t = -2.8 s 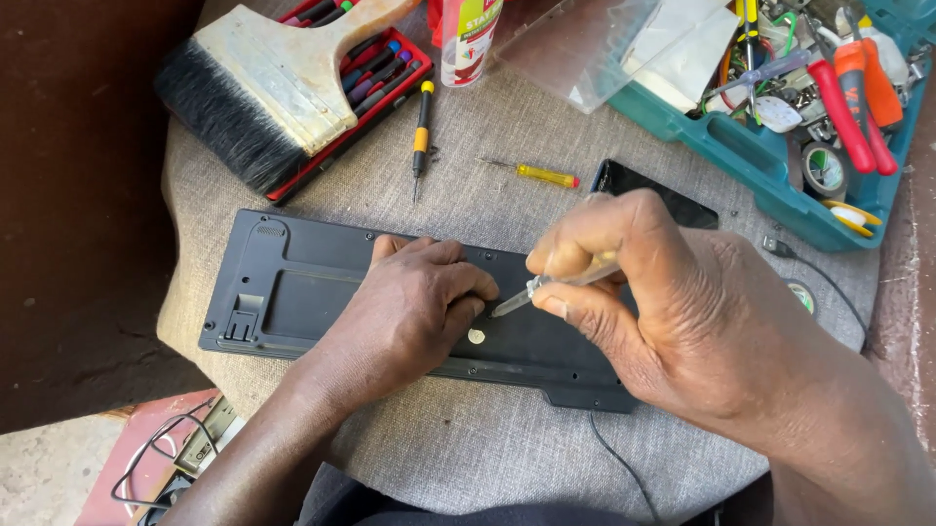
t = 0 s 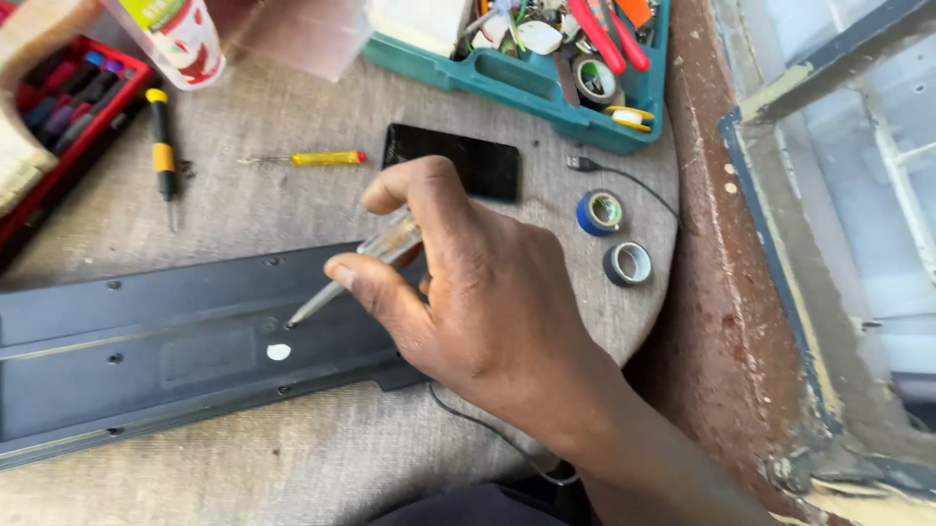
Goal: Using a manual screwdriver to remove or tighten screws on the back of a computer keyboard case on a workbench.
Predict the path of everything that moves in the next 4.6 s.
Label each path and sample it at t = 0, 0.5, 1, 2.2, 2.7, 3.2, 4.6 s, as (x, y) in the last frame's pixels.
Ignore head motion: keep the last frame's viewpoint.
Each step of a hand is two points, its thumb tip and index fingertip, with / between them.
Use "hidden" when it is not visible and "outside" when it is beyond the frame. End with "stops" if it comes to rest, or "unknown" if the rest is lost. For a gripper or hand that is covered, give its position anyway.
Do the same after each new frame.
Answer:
clear-handled tester screwdriver: (366, 260) (398, 243) (564, 139) (445, 375) (454, 376) (449, 378) (452, 360)
right hand: (338, 272)/(384, 212) (390, 228)/(410, 163) (556, 137)/(540, 126) (392, 375)/(387, 363) (406, 369)/(398, 353) (402, 373)/(394, 353) (408, 359)/(416, 361)

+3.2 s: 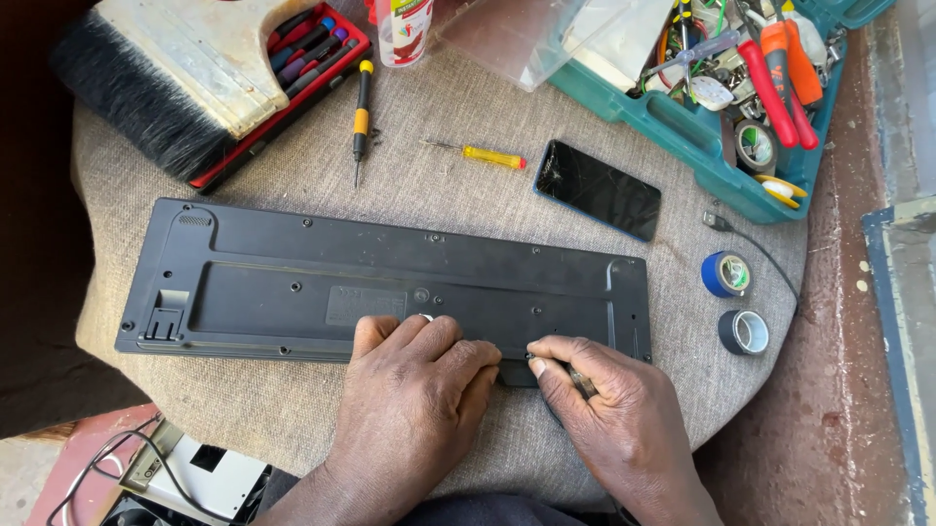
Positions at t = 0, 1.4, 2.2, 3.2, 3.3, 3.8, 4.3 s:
clear-handled tester screwdriver: (582, 383) (579, 367) (574, 363) (683, 364) (675, 362) (634, 343) (632, 354)
left hand: (495, 358)/(492, 361) (490, 355)/(485, 360) (488, 354)/(484, 360) (499, 349)/(512, 363) stops
right hand: (537, 365)/(529, 344) (537, 353)/(538, 357) (535, 352)/(536, 354) (755, 365)/(778, 311) (733, 361)/(763, 310) (667, 339)/(695, 298) (680, 366)/(688, 313)

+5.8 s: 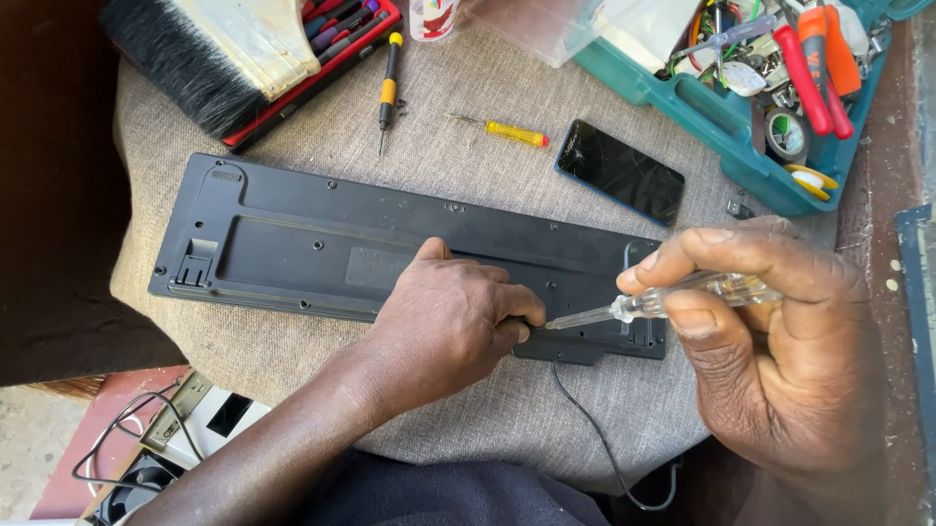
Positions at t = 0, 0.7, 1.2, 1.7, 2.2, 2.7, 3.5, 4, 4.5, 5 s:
clear-handled tester screwdriver: (661, 304) (653, 324) (632, 316) (645, 318) (636, 298) (631, 308) (637, 298) (644, 319) (654, 320) (632, 312)
left hand: (520, 322)/(531, 330) (514, 332)/(510, 330) (515, 330)/(510, 330) (513, 328)/(506, 333) (515, 327)/(508, 333) (514, 331)/(509, 334) stops
right hand: (679, 295)/(683, 247) (590, 324)/(665, 272) (596, 304)/(644, 241) (596, 315)/(663, 239) (616, 323)/(663, 195) (627, 322)/(651, 196) (622, 328)/(677, 197) (642, 334)/(646, 207) (657, 343)/(658, 225) (627, 328)/(654, 227)

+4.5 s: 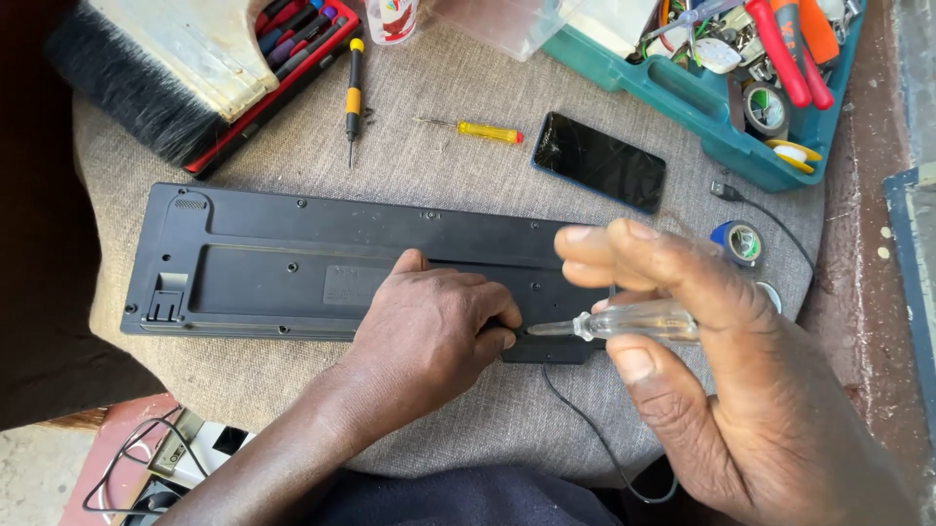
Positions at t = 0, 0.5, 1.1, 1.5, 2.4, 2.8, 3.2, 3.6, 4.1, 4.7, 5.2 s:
clear-handled tester screwdriver: (620, 323) (601, 314) (616, 298) (613, 321) (607, 328) (604, 326) (621, 313) (614, 331) (604, 324) (610, 313) outside
right hand: (624, 347)/(617, 224) (598, 330)/(615, 225) (574, 295)/(632, 224) (621, 342)/(627, 241) (615, 351)/(606, 266) (589, 368)/(610, 233) (569, 330)/(653, 254) (566, 363)/(617, 290) (606, 349)/(580, 284) (591, 330)/(621, 276) outside

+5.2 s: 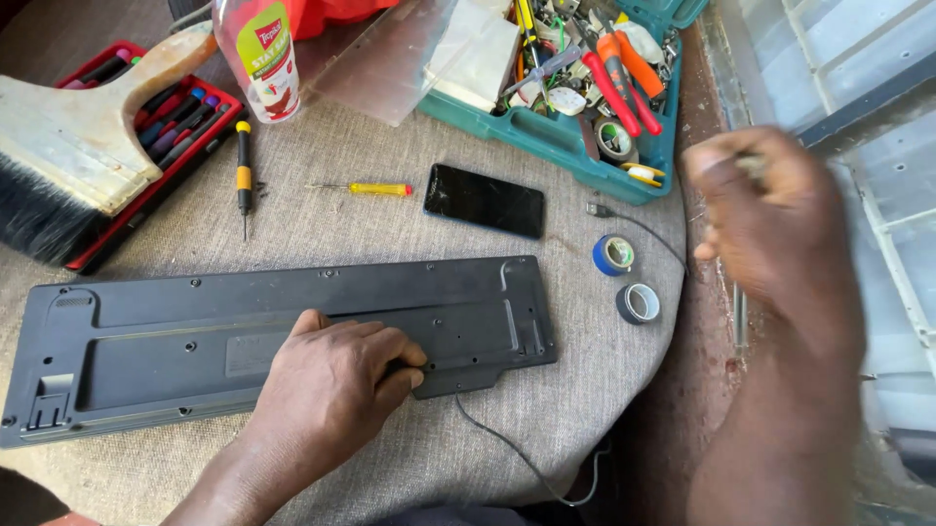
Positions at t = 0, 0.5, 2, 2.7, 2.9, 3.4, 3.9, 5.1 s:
clear-handled tester screwdriver: (741, 270) (682, 253) (616, 209) (609, 201) (665, 295) (603, 208) (690, 271) (634, 363)
right hand: (708, 166)/(704, 162) (600, 191)/(606, 208) (604, 212)/(600, 196) (596, 200)/(594, 198) (594, 197)/(590, 210) (585, 212)/(579, 211) (571, 213)/(576, 216) (483, 360)/(488, 361)

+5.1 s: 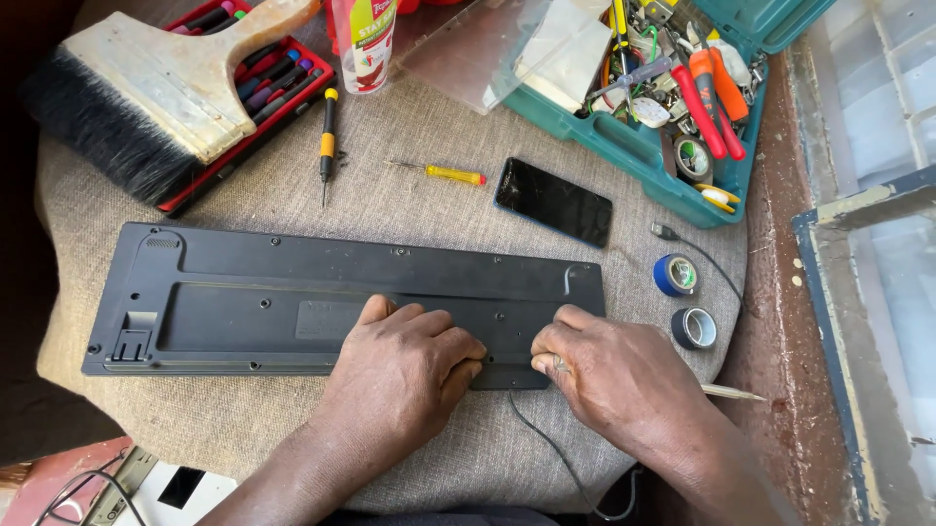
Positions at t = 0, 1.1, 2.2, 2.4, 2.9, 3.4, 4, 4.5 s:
clear-handled tester screwdriver: (702, 387) (691, 391) (732, 368) (733, 377) (670, 362) (654, 371) (650, 382) (648, 395)
left hand: (471, 357)/(470, 366) (475, 358)/(471, 365) (525, 369)/(519, 364) (522, 366)/(525, 366) (516, 360)/(527, 362) stops
right hand: (540, 359)/(543, 362) (540, 366)/(548, 370) (756, 377)/(755, 340) (777, 380)/(782, 340) (715, 371)/(714, 336) (687, 390)/(688, 355) (685, 404)/(684, 372) (691, 426)/(664, 400)

